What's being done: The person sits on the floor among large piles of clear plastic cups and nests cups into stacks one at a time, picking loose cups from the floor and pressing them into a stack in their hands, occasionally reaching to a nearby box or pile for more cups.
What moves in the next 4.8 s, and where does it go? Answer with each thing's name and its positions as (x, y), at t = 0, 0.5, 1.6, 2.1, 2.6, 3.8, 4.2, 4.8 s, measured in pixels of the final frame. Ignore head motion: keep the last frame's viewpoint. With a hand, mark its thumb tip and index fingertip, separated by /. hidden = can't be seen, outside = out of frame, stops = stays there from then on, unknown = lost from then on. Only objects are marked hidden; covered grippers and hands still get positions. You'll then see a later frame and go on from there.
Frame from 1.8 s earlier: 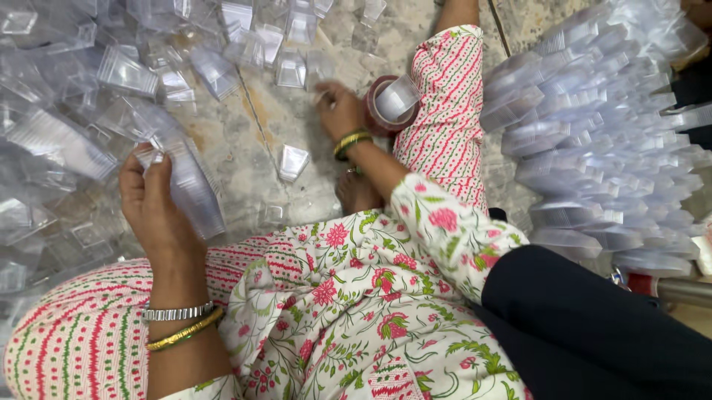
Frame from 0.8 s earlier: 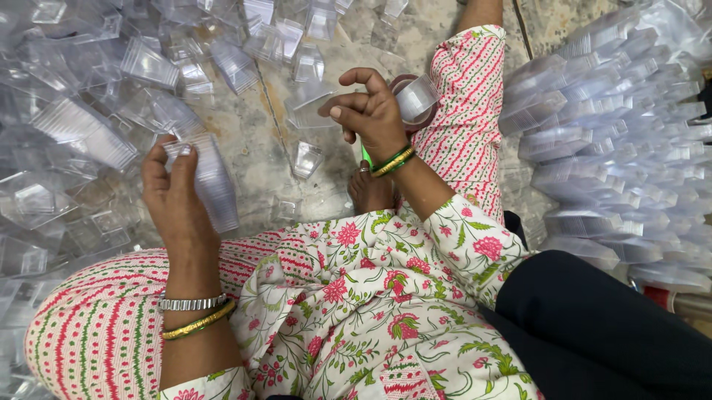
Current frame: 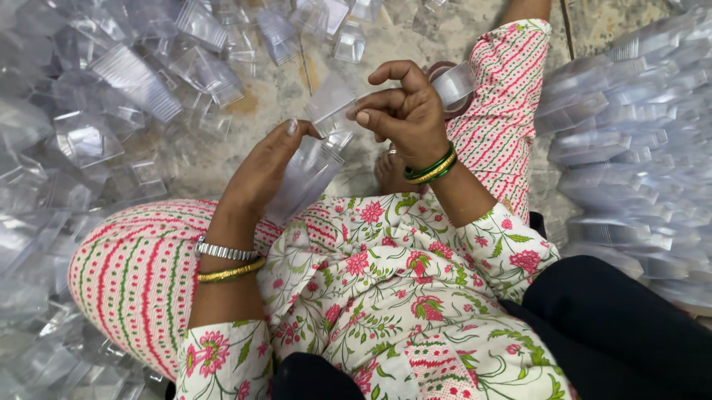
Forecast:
stack of clear plastic cups: (305, 178) (302, 173) (292, 178) (269, 182) (266, 170) (294, 172) (300, 177) (307, 159)
few nested clear plastic cups: (334, 102) (335, 115) (323, 128) (292, 125) (284, 110) (313, 113) hidden hidden
left hand: (297, 129)/(316, 137) (305, 127)/(318, 128) (287, 134)/(299, 133) (261, 134)/(269, 130) (251, 123)/(262, 116) (290, 123)/(301, 127) (302, 128)/(316, 130) (278, 105)/(320, 102)
right hand: (365, 112)/(379, 79) (371, 122)/(375, 70) (397, 106)/(425, 75) (465, 88)/(466, 56) (462, 88)/(466, 48) (391, 90)/(387, 79) (357, 134)/(349, 113) (347, 142)/(335, 112)

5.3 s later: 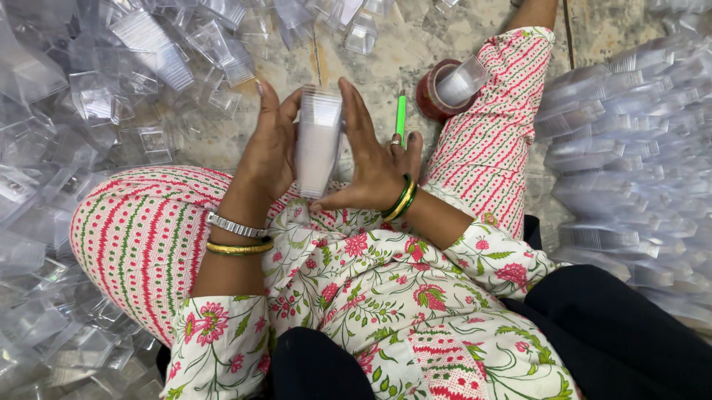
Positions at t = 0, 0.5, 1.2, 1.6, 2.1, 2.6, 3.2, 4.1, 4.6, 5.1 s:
stack of clear plastic cups: (318, 142) (417, 106) (531, 188) hidden hidden hidden hidden hidden hidden hidden
short stack of clear plastic cups: (461, 82) (461, 82) (461, 82) (461, 82) (441, 77) (421, 86) (414, 99) hidden hidden hidden
brown tape roll: (447, 91) (447, 91) (447, 91) (447, 91) (423, 95) (401, 99) (423, 95) stops
left hand: (256, 83)/(320, 89) (193, 82)/(259, 92) (168, 80)/(225, 96) (188, 91)/(231, 103) (220, 115)/(245, 116) (251, 124)/(261, 123) (335, 171)/(290, 106) outside outside (144, 279)/(53, 285)
right hand: (316, 210)/(351, 83) (495, 95)/(393, 81) (567, 184)/(534, 196) (514, 143)/(501, 136) (402, 104)/(429, 70) (383, 119)/(409, 81) (372, 131)/(402, 79) (357, 138)/(345, 114) (332, 137)/(321, 121) (144, 316)/(129, 288)

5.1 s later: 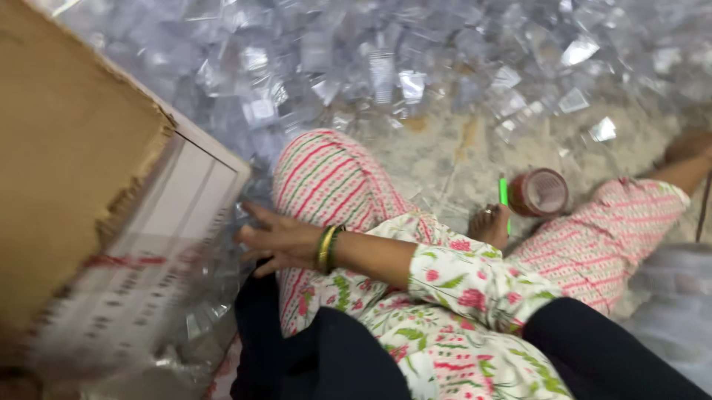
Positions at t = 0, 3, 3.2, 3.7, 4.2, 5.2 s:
cardboard box: (106, 189) hidden hidden (701, 77) (701, 77) hidden
stack of clear plastic cups: hidden (466, 96) (460, 101) (457, 136) (453, 176) (464, 161)
left hand: (320, 194)/(283, 165) (383, 113)/(381, 95) (377, 107)/(374, 91) (404, 128)/(406, 120) (440, 206)/(461, 158) (447, 198)/(453, 154)
right hand: (249, 235)/(241, 214) (557, 89)/(556, 90) (455, 111)/(456, 93) (446, 171)/(442, 153) (454, 180)/(453, 168) (470, 178)/(465, 168)

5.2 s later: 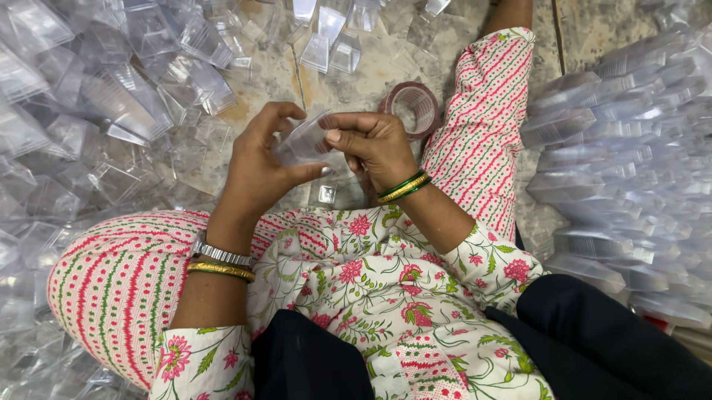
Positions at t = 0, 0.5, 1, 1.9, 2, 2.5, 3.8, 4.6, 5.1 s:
stack of clear plastic cups: (303, 144) (272, 133) (231, 122) (276, 142) (274, 135) (277, 134) (223, 122) (238, 128) (268, 156)
clear plastic cup: (287, 174) (287, 174) (305, 155) (311, 111) (316, 106) (321, 103) hidden hidden hidden
clear plastic cup: (345, 54) (345, 54) (345, 54) (345, 54) (345, 54) (345, 54) (345, 54) (307, 110) (322, 99)
left hand: (324, 170)/(300, 120) (292, 133)/(272, 103) (215, 82)/(212, 100) (307, 147)/(292, 120) (310, 148)/(292, 114) (310, 147)/(289, 108) (194, 91)/(218, 84) (222, 82)/(233, 86) (281, 117)/(280, 118)
right hand: (333, 135)/(325, 124) (326, 133)/(313, 119) (315, 162)/(313, 150) (341, 129)/(330, 121) (349, 123)/(338, 115) (351, 127)/(342, 114) (310, 30)/(315, 27) (324, 106)/(322, 91) (348, 112)/(343, 103)

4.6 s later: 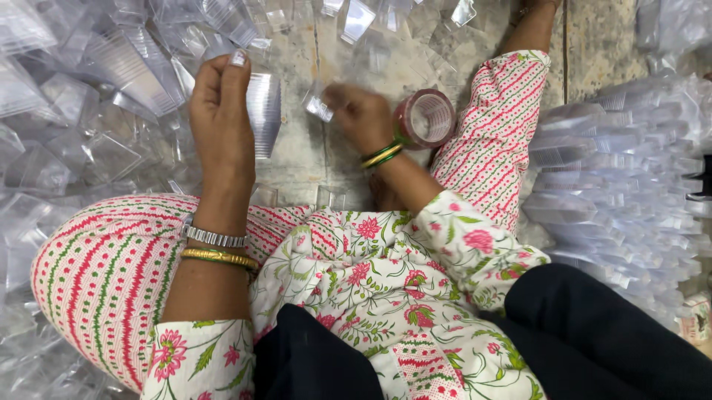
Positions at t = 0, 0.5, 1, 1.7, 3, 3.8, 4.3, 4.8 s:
stack of clear plastic cups: (260, 114) (280, 144) (290, 138) (254, 116) (284, 144) (301, 142) stops
clear plastic cup: (319, 102) (340, 94) hidden hidden hidden hidden hidden hidden
few nested clear plastic cups: hidden hidden hidden (343, 94) (350, 91) (343, 106) (359, 98) (358, 92)
left hand: (237, 61)/(248, 67) (292, 106)/(289, 106) (284, 91)/(298, 91) (217, 65)/(231, 63) (293, 101)/(289, 95) (321, 127)/(316, 100) (325, 129)/(322, 107) (326, 128)/(323, 103)
right hand: (332, 101)/(333, 85) (358, 110)/(354, 100) (340, 73)/(337, 55) (320, 13)/outside (361, 87)/(357, 78) (366, 123)/(359, 107) (383, 106)/(375, 91) (379, 110)/(373, 94)

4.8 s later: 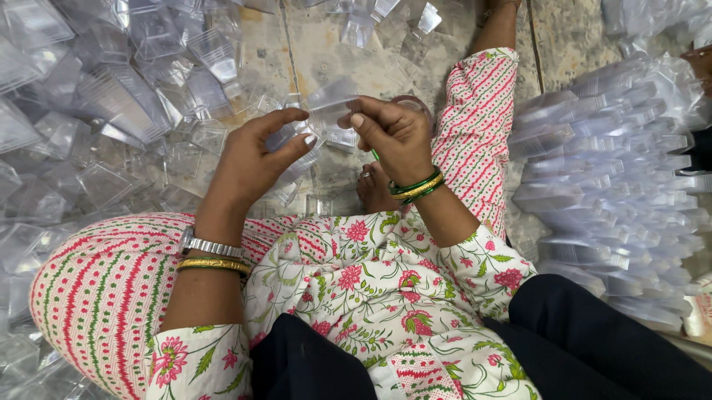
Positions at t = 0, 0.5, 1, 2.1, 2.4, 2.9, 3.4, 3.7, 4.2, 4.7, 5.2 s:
stack of clear plastic cups: (291, 153) (290, 146) (280, 150) (278, 172) (267, 178) (273, 177) (287, 179) (281, 171) (279, 169) (289, 166) (311, 149)
few nested clear plastic cups: (333, 102) (335, 102) (356, 103) (368, 157) (333, 166) (396, 127) (407, 121) (407, 121) (407, 121) hidden hidden
left hand: (308, 140)/(304, 118) (305, 133)/(299, 116) (280, 118)/(281, 107) (269, 128)/(286, 121) (268, 139)/(280, 132) (280, 134)/(284, 133) (299, 145)/(304, 141) (291, 133)/(296, 127) (294, 131)/(295, 128) (308, 138)/(300, 125) (332, 146)/(324, 95)
right hand: (358, 118)/(351, 104) (363, 119)/(356, 105) (381, 117)/(376, 104) (372, 139)/(370, 102) (341, 149)/(329, 135) (400, 121)/(396, 105) (337, 132)/(332, 88) (329, 145)/(317, 132) (346, 109)/(344, 104) (347, 113)/(345, 109) (355, 108)/(346, 112)

